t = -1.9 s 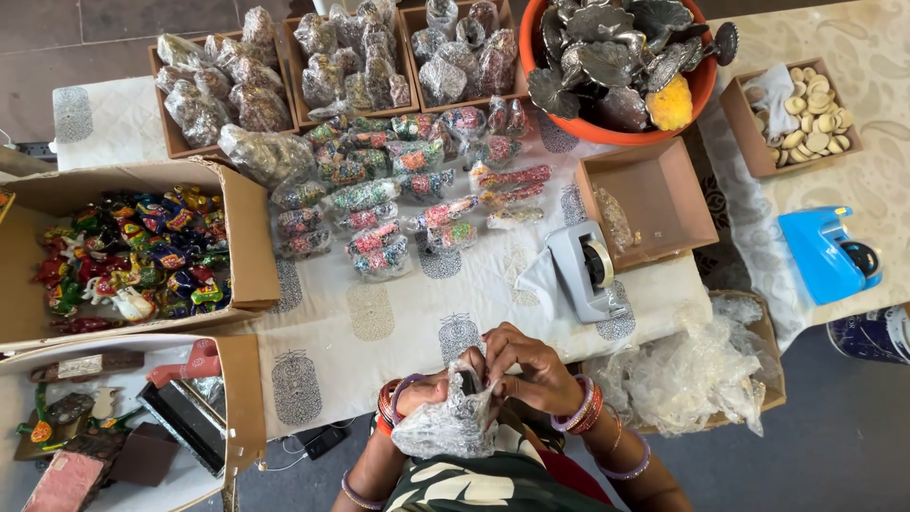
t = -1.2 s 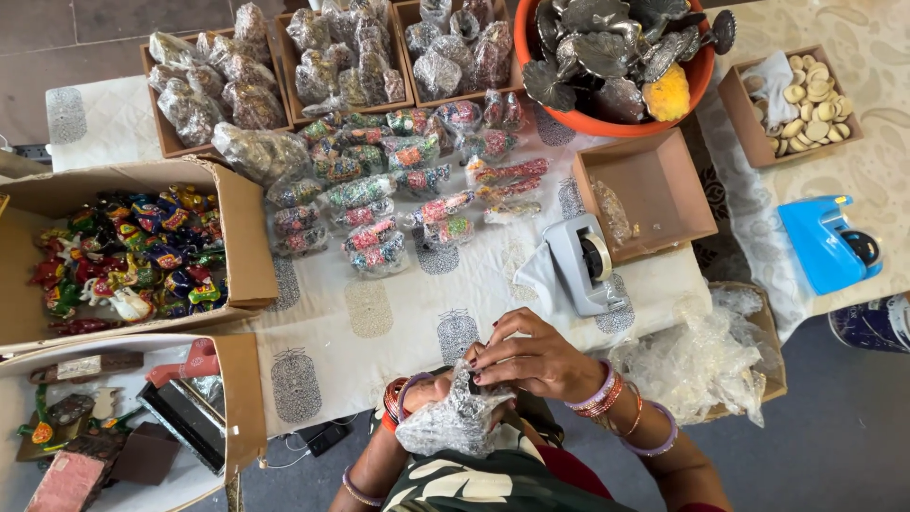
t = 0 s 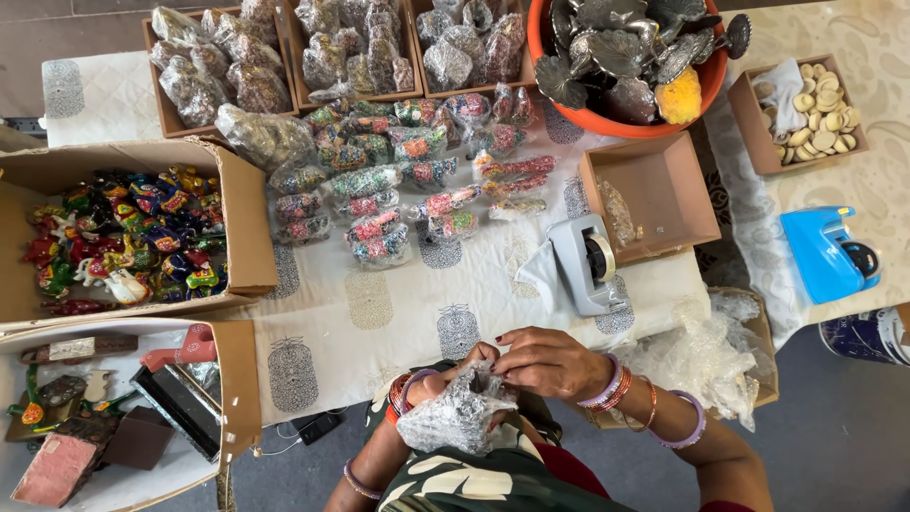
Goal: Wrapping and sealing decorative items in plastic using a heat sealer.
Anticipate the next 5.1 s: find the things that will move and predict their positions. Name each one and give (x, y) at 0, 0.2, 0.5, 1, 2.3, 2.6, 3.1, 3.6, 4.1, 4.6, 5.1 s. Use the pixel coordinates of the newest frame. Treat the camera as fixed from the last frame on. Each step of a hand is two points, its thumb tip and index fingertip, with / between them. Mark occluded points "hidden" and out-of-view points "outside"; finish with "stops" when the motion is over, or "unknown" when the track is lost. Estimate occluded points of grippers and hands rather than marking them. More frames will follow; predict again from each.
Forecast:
left hand: (469, 401)/(490, 371) (439, 391)/(494, 373) (449, 391)/(502, 380) (456, 386)/(500, 390) (462, 378)/(493, 379) (448, 378)/(502, 362) (451, 368)/(496, 362) (462, 366)/(500, 369) (455, 371)/(496, 379) (455, 371)/(492, 372) (458, 367)/(490, 363)
right hand: (507, 387)/(514, 377) (510, 387)/(513, 370) (488, 379)/(477, 354) (499, 356)/(486, 340) (506, 358)/(503, 356) (519, 355)/(509, 363) (519, 375)/(499, 360) (511, 377)/(506, 375) (505, 372)/(496, 346) (496, 399)/(504, 382) (498, 410)/(504, 399)

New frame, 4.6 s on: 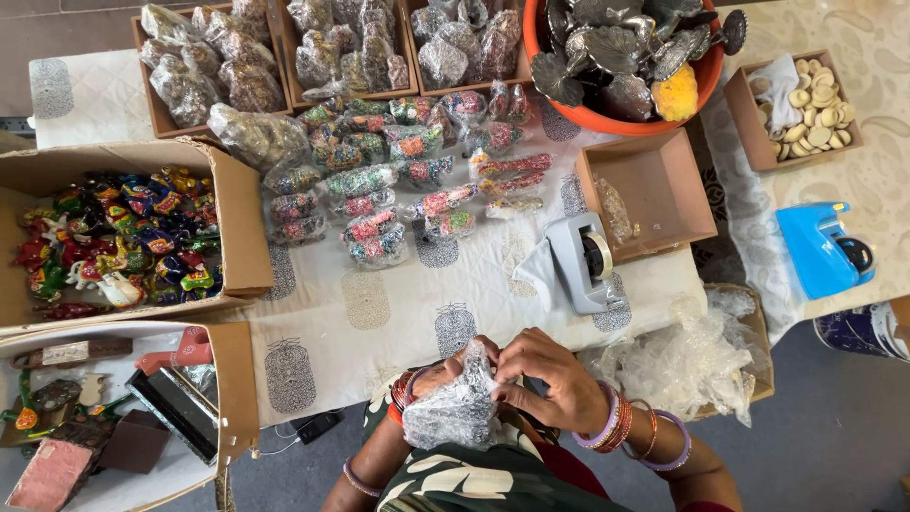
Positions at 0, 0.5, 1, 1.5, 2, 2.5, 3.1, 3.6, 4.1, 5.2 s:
figurine in clear plastic wrap: (455, 405) (455, 408) (459, 411) (460, 407) (449, 400) (440, 367) (457, 314) (482, 263) (498, 245) (434, 226)
left hand: (454, 372)/(490, 374) (456, 369)/(489, 365) (463, 369)/(496, 366) (462, 363)/(487, 366) (446, 340)/(489, 332) (430, 312)/(461, 322) (412, 282)/(449, 277) (463, 293)/(455, 261) (479, 278)/(455, 227) (420, 242)/(450, 222)
right hand: (494, 402)/(502, 384) (496, 412)/(502, 401) (504, 411)/(509, 398) (518, 379)/(521, 370) (475, 360)/(484, 350) (488, 344)/(473, 330) (484, 339)/(485, 309) (525, 294)/(534, 279) (532, 306)/(555, 263) (583, 251)/(577, 241)

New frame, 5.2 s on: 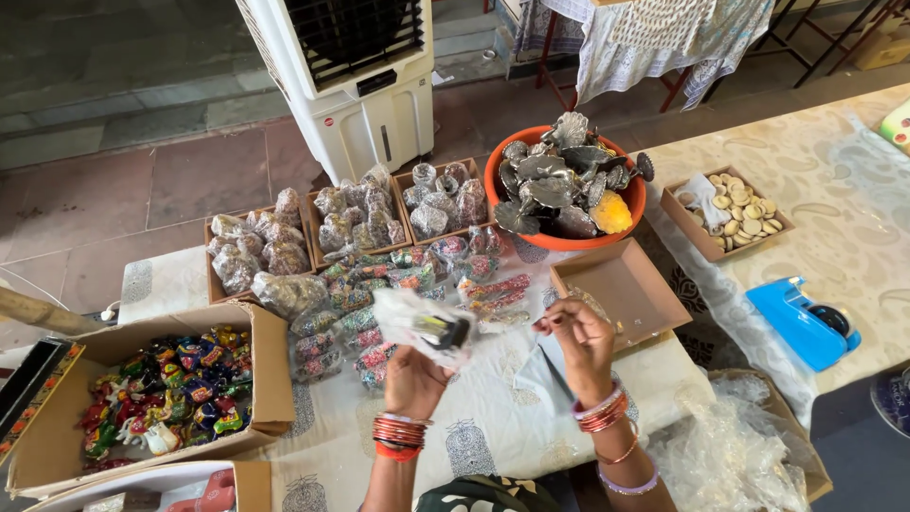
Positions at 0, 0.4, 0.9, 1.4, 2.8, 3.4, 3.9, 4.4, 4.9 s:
figurine in clear plastic wrap: (425, 326) (436, 335) (447, 343) (446, 342) (451, 332) (447, 335) (447, 344) (440, 349) (441, 350)
left hand: (415, 341)/(438, 322) (428, 344)/(455, 330) (440, 348)/(466, 335) (440, 350)/(465, 336) (434, 349)/(442, 335) (427, 345)/(432, 340) (434, 353)/(449, 347) (426, 359)/(417, 337) (429, 364)/(420, 343)
right hand: (546, 323)/(540, 316) (495, 344)/(490, 332) (519, 328)/(509, 327) (502, 351)/(509, 317) (454, 393)/(475, 346) (485, 367)/(497, 359) (491, 358)/(499, 350) (495, 361)/(498, 356) (499, 358)/(501, 358)

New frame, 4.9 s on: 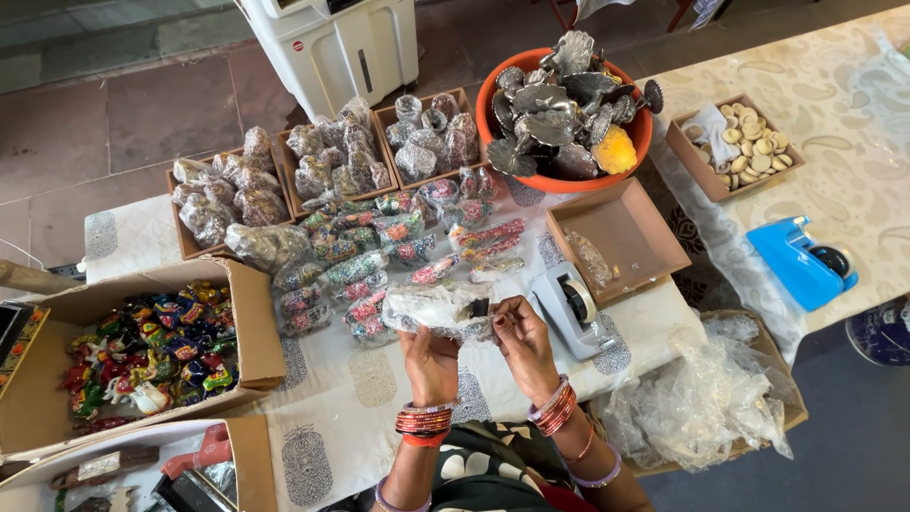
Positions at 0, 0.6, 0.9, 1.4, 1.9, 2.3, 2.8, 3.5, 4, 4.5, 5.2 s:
figurine in clear plastic wrap: (437, 310) (437, 318) (431, 315) (450, 317) (453, 317) (446, 314) (456, 316) (480, 332) (495, 361) (480, 337) (453, 312)
left hand: (424, 324)/(415, 302) (428, 330)/(420, 302) (423, 327)/(422, 305) (431, 322)/(454, 314) (434, 324)/(455, 315) (427, 320)/(444, 313) (432, 317)/(456, 307) (466, 342)/(495, 336) (482, 362)/(510, 362) (476, 350)/(504, 350) (443, 326)/(441, 309)
right hand: (497, 319)/(498, 319) (495, 320)/(498, 311) (501, 323)/(500, 314) (512, 350)/(509, 344) (516, 358)/(512, 352) (528, 361)/(527, 335) (512, 362)/(507, 348) (528, 357)/(526, 363) (536, 375)/(534, 384) (529, 337)/(539, 320) (493, 352)/(503, 328)

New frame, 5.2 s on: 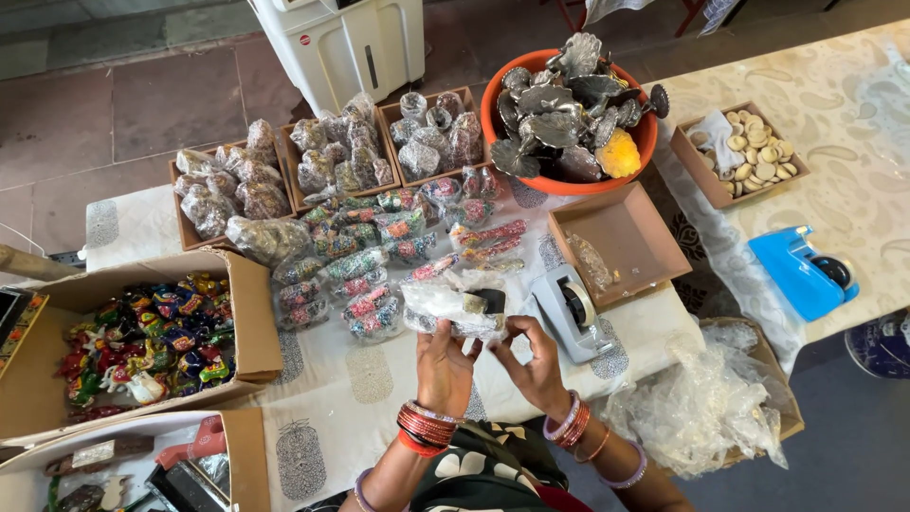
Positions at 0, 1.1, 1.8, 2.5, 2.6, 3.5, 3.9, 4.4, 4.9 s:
figurine in clear plastic wrap: (454, 307) (445, 320) (441, 325) (440, 321) (439, 321) (427, 346) (431, 353) (424, 344) (428, 346)
left hand: (443, 321)/(441, 304) (449, 333)/(418, 309) (463, 339)/(440, 306) (444, 332)/(463, 306) (446, 330)/(458, 307) (440, 370)/(466, 336) (444, 382)/(461, 341) (443, 368)/(452, 339) (450, 371)/(457, 336)
right hand: (493, 348)/(503, 323) (467, 346)/(495, 310) (500, 308)/(502, 303) (498, 294)/(500, 292) (498, 296)/(498, 291) (477, 344)/(482, 287) (478, 351)/(472, 320) (477, 348)/(493, 311) (486, 327)/(482, 323)

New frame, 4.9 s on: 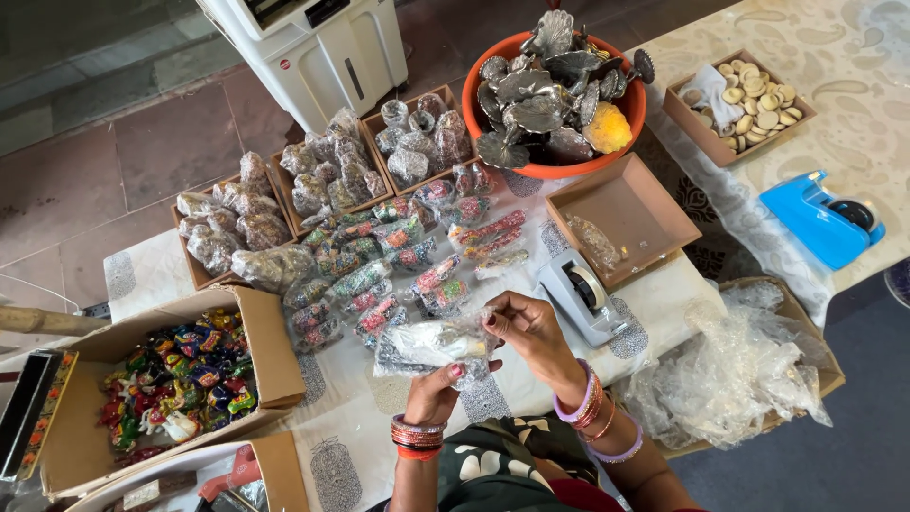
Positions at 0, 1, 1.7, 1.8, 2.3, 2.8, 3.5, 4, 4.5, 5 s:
figurine in clear plastic wrap: (434, 347) (429, 365) (431, 391) (437, 388) (438, 393) (442, 372) (447, 369) (450, 370) (429, 335) (418, 332)
left hand: (458, 369)/(463, 333) (445, 402)/(444, 354) (466, 419)/(452, 373) (467, 419)/(456, 363) (449, 399)/(455, 381) (434, 403)/(445, 335) (436, 392)/(470, 354) (436, 364)/(471, 356) (420, 347)/(456, 324) (433, 349)/(456, 330)
right hand: (487, 323)/(483, 318) (479, 371)/(466, 324) (474, 390)/(466, 378) (476, 393)/(462, 372) (458, 404)/(412, 297) (466, 377)/(429, 328) (473, 374)/(439, 367) (467, 341)/(446, 333) (461, 373)/(467, 357) (450, 365)/(461, 353)

